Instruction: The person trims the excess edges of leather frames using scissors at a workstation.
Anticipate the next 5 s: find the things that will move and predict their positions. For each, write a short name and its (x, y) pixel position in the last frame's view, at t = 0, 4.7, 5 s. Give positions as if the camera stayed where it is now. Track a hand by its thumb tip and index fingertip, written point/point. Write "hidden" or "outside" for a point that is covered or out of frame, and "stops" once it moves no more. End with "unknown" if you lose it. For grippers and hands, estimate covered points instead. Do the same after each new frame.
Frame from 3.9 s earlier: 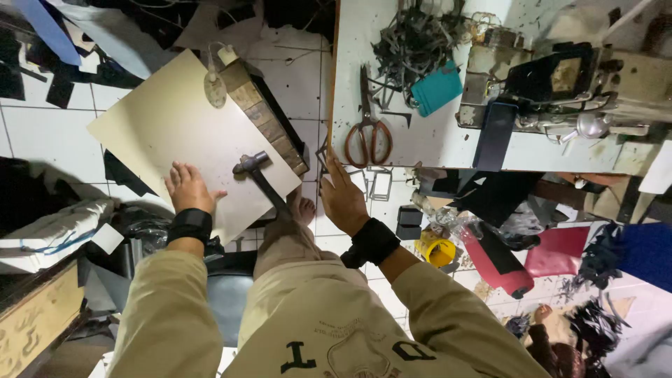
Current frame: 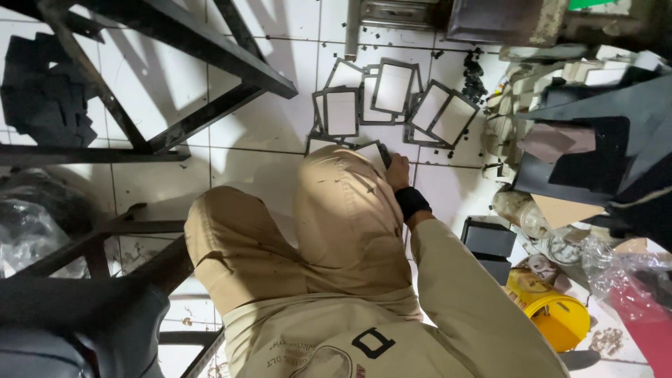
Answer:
stack of black-edged white frames: (372, 158) (338, 162) (400, 120)
right hand: (381, 164)/(392, 156) (347, 162)/(353, 148) (409, 124)/(421, 113)

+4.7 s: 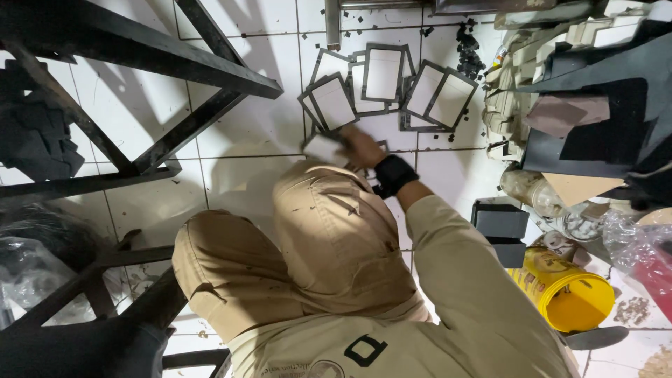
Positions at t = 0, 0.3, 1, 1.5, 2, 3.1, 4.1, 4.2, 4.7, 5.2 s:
stack of black-edged white frames: (330, 149) (386, 98) (390, 241) hidden hidden hidden hidden outside outside outside
right hand: (339, 148)/(344, 133) (395, 101)/(407, 88) (413, 236)/(417, 178) unknown

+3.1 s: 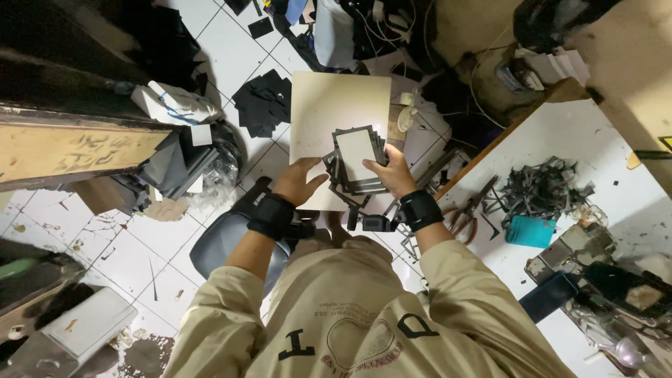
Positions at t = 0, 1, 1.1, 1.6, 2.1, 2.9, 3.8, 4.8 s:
stack of black-edged white frames: (355, 162) (361, 105) (357, 100) (346, 95) (339, 78) (344, 78) (332, 92) (318, 120)
single black-edged white frame: hidden hidden hidden hidden hidden (346, 98) (361, 86) (361, 86)
dark metal hammer: hidden hidden hidden hidden hidden (369, 127) (376, 140) (360, 157)
left hand: (325, 177)/(319, 160) (342, 154)/(331, 139) (338, 154)/(327, 138) (327, 129)/(318, 112) (327, 96)/(326, 83) (330, 95)/(338, 67) (315, 120)/(340, 75) (304, 133)/(330, 92)
right hand: (363, 161)/(367, 155) (356, 110)/(363, 108) (352, 107)/(360, 108) (343, 107)/(362, 100) (344, 110)/(357, 94) (363, 128)/(374, 119) (368, 160)/(381, 136) (354, 170)/(367, 159)

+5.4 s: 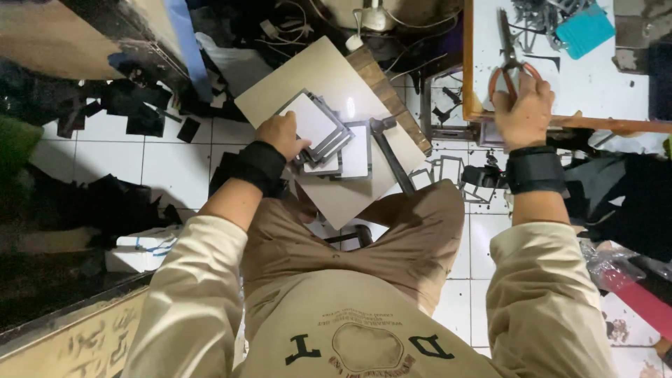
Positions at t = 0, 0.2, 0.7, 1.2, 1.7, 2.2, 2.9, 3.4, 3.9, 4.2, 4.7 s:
orange-handled scissors: (512, 67) (515, 67) (524, 71) (515, 99) (488, 113) (482, 108) (496, 130) (503, 126) (519, 132) (519, 135) (524, 139)
stack of black-edged white frames: (323, 136) (325, 135) (302, 109) stops
single black-edged white frame: (312, 122) (318, 119) (319, 112) (333, 101) (342, 90) (377, 98) (484, 72) (520, 42) (509, 36) (514, 42) (546, 30)
left hand: (310, 145)/(292, 123) (311, 130)/(289, 102) (307, 115)/(293, 83) (322, 103)/(317, 94) (328, 89)/(321, 83) (370, 86)/(361, 90) (481, 35)/(486, 42) (511, 10)/(503, 22) (517, 2)/outside (530, 9)/(524, 7) (565, 8)/outside
right hand: (501, 97)/(520, 76) (505, 96)/(524, 73) (521, 93)/(527, 80) (493, 97)/(501, 94) (469, 107)/(472, 108) (472, 101)/(474, 108) (484, 110)/(485, 106) (499, 118)/(497, 107) (519, 124)/(517, 116) (519, 126)/(517, 120) (520, 128)/(519, 123)

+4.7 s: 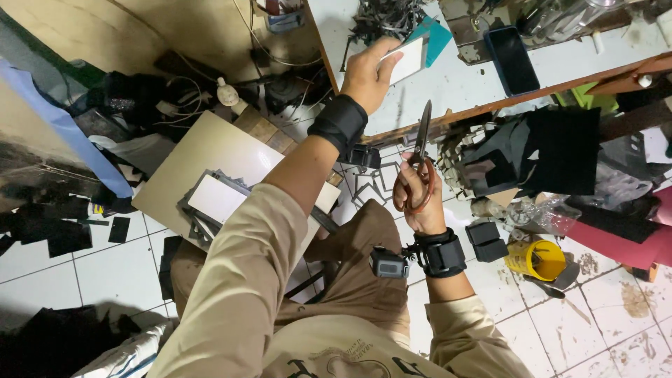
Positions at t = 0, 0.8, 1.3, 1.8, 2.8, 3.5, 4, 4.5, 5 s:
orange-handled scissors: (419, 164) (335, 195) (306, 211) (298, 223) (295, 223) (302, 229) (305, 232) (296, 227) (293, 237)
single black-edged white frame: (405, 59) (277, 196) (243, 202) (244, 199) (239, 204) (239, 203) (232, 199) (250, 236) (254, 239)
left hand: (399, 54)/(398, 44) (254, 192)/(246, 181) (243, 220)/(240, 228) (244, 218)/(241, 222) (242, 224)/(241, 224) (238, 221)/(238, 221) (228, 217)/(228, 211) (236, 244)/(241, 230) (238, 246)/(244, 232)
right hand: (405, 165)/(404, 158) (309, 208)/(320, 187) (292, 218)/(295, 212) (294, 228)/(285, 222) (289, 228)/(281, 227) (302, 235)/(291, 233) (305, 238)/(295, 240) (298, 232)/(286, 230) (289, 243)/(277, 219)

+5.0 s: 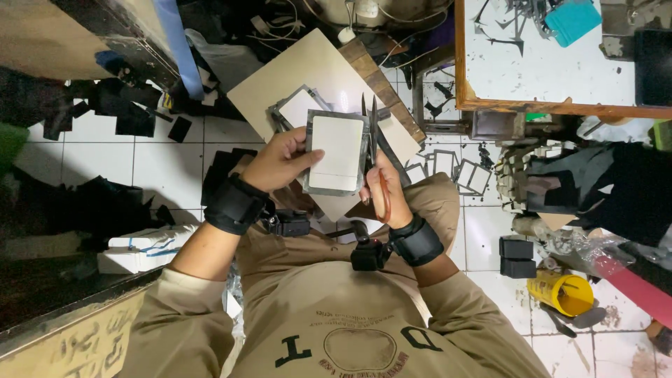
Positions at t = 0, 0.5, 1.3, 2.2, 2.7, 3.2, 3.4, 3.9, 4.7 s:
orange-handled scissors: (373, 164) (378, 167) (383, 161) (378, 174) (368, 176) (365, 183) (367, 184) (367, 184) (409, 180)
single black-edged white frame: (336, 153) (333, 154) (325, 174) (354, 213) (353, 220) (352, 229) (354, 232) (356, 233) (377, 216)
left hand: (321, 154)/(329, 144) (320, 155)/(330, 142) (317, 168)/(319, 162) (343, 168)/(350, 146) (348, 164)/(352, 159) (346, 162)/(349, 160) (347, 164)/(349, 161) (345, 159)/(347, 154) (326, 91)/(331, 83)
right hand: (369, 167)/(361, 144) (378, 169)/(364, 170) (380, 168)/(371, 170) (369, 198)/(362, 177) (365, 210)/(347, 188) (364, 212)/(352, 192) (365, 214)/(354, 195) (367, 216)/(352, 194) (399, 199)/(397, 171)

